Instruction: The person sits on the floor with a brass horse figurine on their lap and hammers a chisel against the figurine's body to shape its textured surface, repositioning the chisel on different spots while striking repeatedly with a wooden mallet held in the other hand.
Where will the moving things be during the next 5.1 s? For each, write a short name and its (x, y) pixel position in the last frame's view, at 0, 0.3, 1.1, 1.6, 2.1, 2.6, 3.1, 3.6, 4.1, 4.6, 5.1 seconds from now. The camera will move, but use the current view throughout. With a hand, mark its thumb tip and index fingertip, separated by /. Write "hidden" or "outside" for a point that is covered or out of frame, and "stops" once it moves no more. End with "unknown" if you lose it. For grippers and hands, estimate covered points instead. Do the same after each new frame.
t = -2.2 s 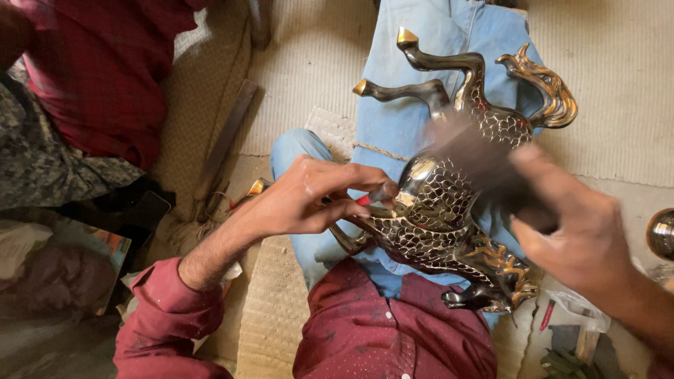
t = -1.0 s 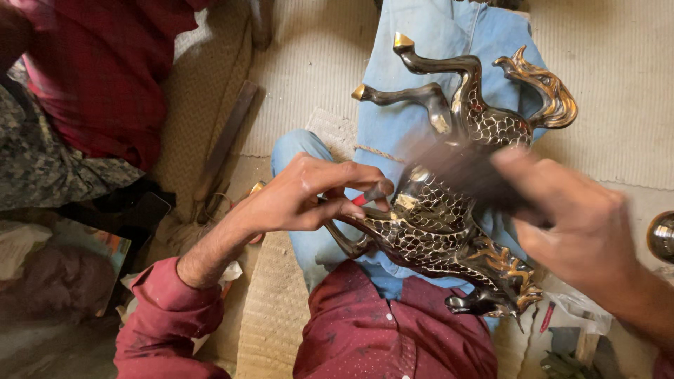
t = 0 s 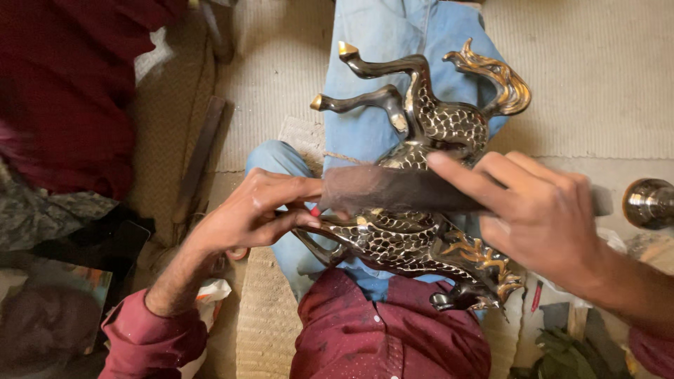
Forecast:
black and gold brass horse figurine: (405, 216) (405, 216) (372, 194) (362, 193) (379, 174) (411, 154) stops
dark wooden mallet: (427, 191) (412, 188) (486, 253) (445, 271) (450, 270) (550, 304) (512, 243) (536, 247) (541, 229) (583, 209) (477, 205)
small chisel with red band: (317, 210) (306, 217) hidden hidden (318, 167) (360, 197) (363, 180) (370, 193) (382, 201) (386, 206) (387, 206)
left hand: (314, 219)/(335, 190) (301, 225)/(300, 214) (271, 268)/(247, 274) (255, 207)/(234, 215) (324, 151)/(319, 142) (360, 210)/(372, 179) (362, 198)/(376, 155) (369, 208)/(379, 175) (380, 211)/(395, 187) (378, 215)/(399, 191) (375, 218)/(396, 193)
right hand: (478, 205)/(450, 142) (468, 220)/(441, 152) (450, 292)/(464, 276) (414, 310)/(432, 285) (412, 300)/(431, 280) (471, 275)/(495, 265) (449, 271)/(464, 270) (461, 268)/(482, 263) (475, 261)/(515, 253) (499, 260)/(557, 230) (482, 253)/(505, 213)

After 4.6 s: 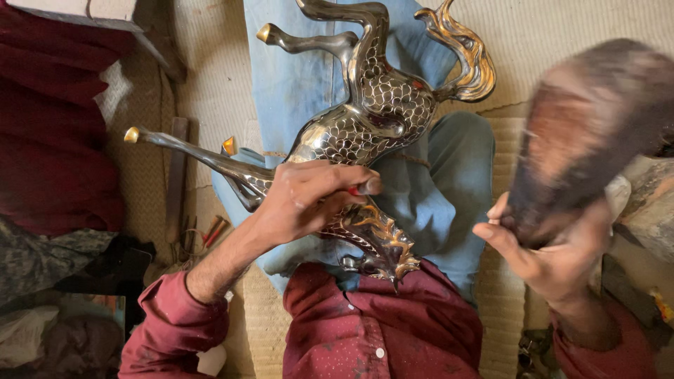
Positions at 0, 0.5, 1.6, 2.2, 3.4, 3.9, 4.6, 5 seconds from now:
dark wooden mallet: (574, 153) (459, 169) (501, 140) (464, 166) (472, 189) (481, 191) (509, 212) (536, 185)
small chisel with red band: (360, 189) (364, 189) (371, 188) (377, 189) (377, 191) (384, 191) (357, 174) (360, 165)
left hand: (358, 199)/(368, 172) (357, 203)/(368, 175) (344, 198)/(374, 172) (360, 203)/(388, 171) (372, 202)/(401, 170) (381, 201)/(409, 173) (361, 183)/(377, 170) (360, 180)/(370, 141)
right hand: (492, 224)/(549, 180) (476, 218)/(487, 173) (480, 201)/(494, 147) (485, 205)/(501, 163) (508, 209)/(517, 163) (516, 215)/(545, 166) (493, 226)/(534, 204) (475, 222)/(513, 205)

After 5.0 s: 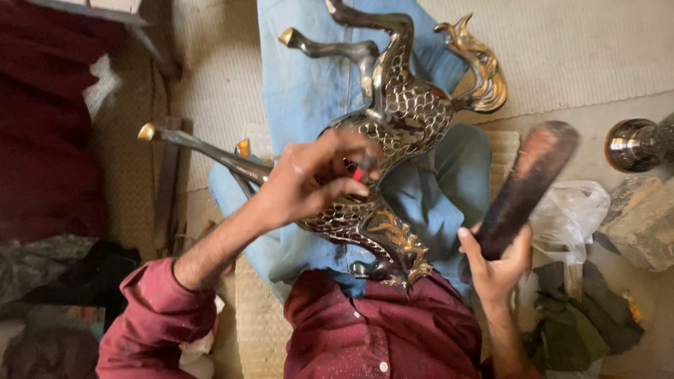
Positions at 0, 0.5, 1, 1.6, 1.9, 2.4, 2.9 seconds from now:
dark wooden mallet: (520, 195) (547, 194) (481, 179) (495, 160) (541, 142) (445, 184) (498, 171)
small chisel with red band: (361, 171) (374, 188) (376, 187) (381, 185) (382, 185) (374, 191) (387, 187)
left hand: (360, 186)/(373, 148) (367, 203)/(386, 175) (366, 201)/(387, 172) (359, 192)/(392, 165) (368, 195)/(395, 164) (365, 193)/(392, 179) (370, 199)/(398, 173)
right hand: (464, 229)/(499, 213) (487, 230)/(541, 200) (483, 212)/(518, 176) (477, 209)/(517, 165) (482, 208)/(509, 163) (491, 206)/(503, 159) (499, 214)/(513, 162)

